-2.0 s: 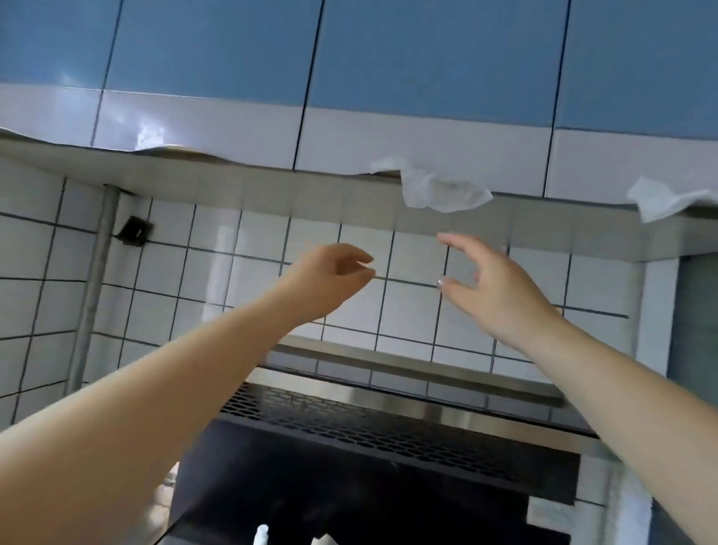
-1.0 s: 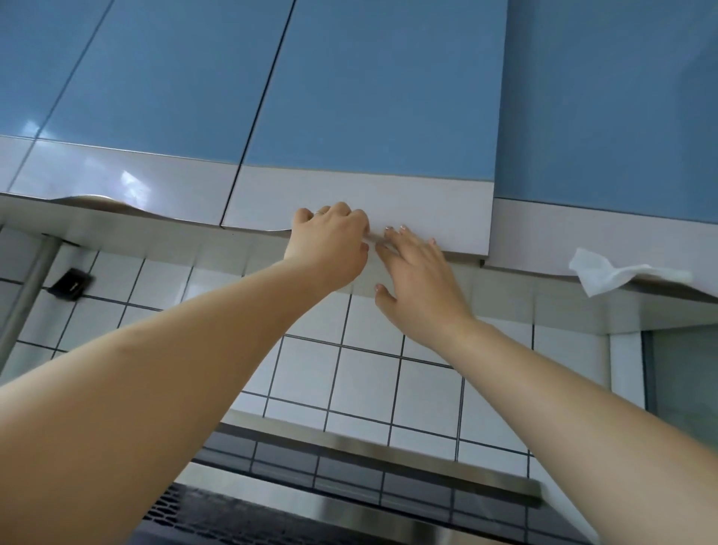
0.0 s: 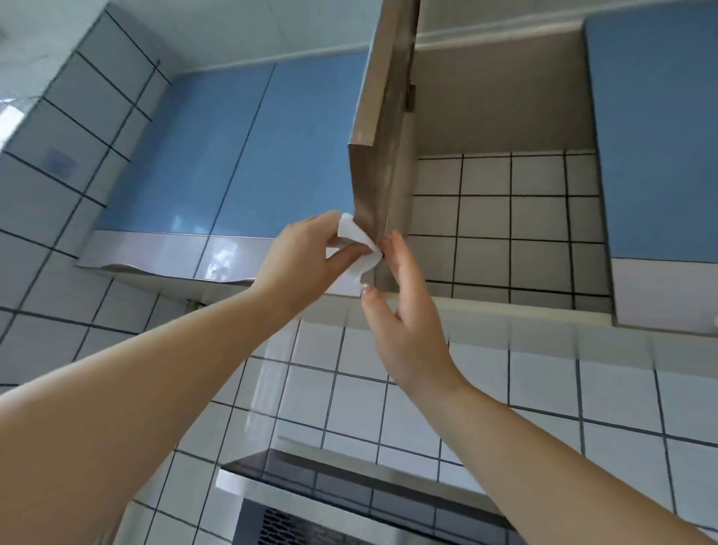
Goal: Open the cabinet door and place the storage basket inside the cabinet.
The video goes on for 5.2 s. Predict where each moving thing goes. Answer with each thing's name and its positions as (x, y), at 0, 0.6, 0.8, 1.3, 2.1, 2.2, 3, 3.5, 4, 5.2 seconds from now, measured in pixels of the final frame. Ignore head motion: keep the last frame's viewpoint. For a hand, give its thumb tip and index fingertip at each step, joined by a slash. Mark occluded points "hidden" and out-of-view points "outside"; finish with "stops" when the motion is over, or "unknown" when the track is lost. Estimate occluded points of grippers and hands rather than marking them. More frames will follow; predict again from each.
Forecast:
blue cabinet door with white strip: (384, 118) (311, 112) (316, 114) (325, 191) stops
left hand: (365, 242)/(354, 240) (306, 238)/(305, 234) (309, 239)/(312, 228) (252, 401)/(253, 338) unknown
right hand: (363, 284)/(382, 228) (284, 272)/(302, 220) (288, 273)/(305, 221) (304, 395)/(328, 342) unknown

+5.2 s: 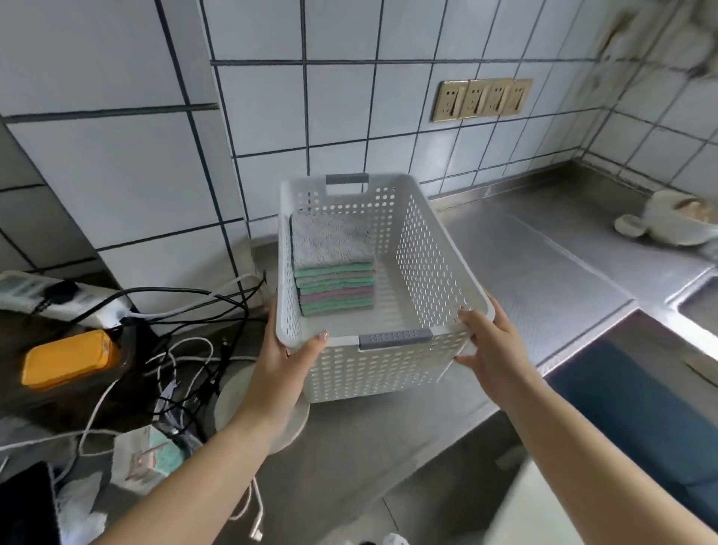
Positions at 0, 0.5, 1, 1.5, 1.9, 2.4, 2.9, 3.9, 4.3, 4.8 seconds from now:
white perforated storage basket: (372, 292) (529, 472) hidden hidden hidden hidden hidden hidden hidden hidden
left hand: (332, 329)/(311, 288) outside/(433, 443) unknown
right hand: (459, 316)/(457, 280) outside unknown

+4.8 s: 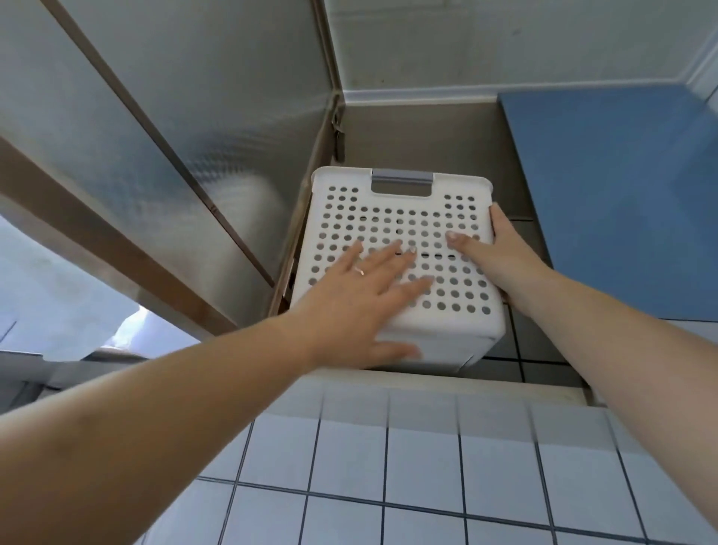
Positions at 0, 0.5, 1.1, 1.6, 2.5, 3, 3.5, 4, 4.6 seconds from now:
blue cabinet door with white strip: (179, 140) (179, 140) (179, 140) (179, 140) (200, 75) (291, 133) (420, 147) (419, 201) (419, 224)
white perforated storage basket: (398, 264) (388, 286) (387, 298) (389, 298) (389, 289) (389, 289) hidden hidden hidden
left hand: (421, 338)/(434, 263) (393, 338)/(401, 293) (392, 348)/(392, 314) (378, 353)/(362, 319) (151, 319)/(75, 260) (262, 364)/(233, 295) (445, 428)/(441, 332) (455, 450)/(464, 346) (455, 456)/(461, 362)
right hand: (444, 232)/(463, 207) (424, 353)/(421, 308) (407, 365)/(412, 323) (400, 378)/(410, 331) (275, 482)/(233, 371) unknown

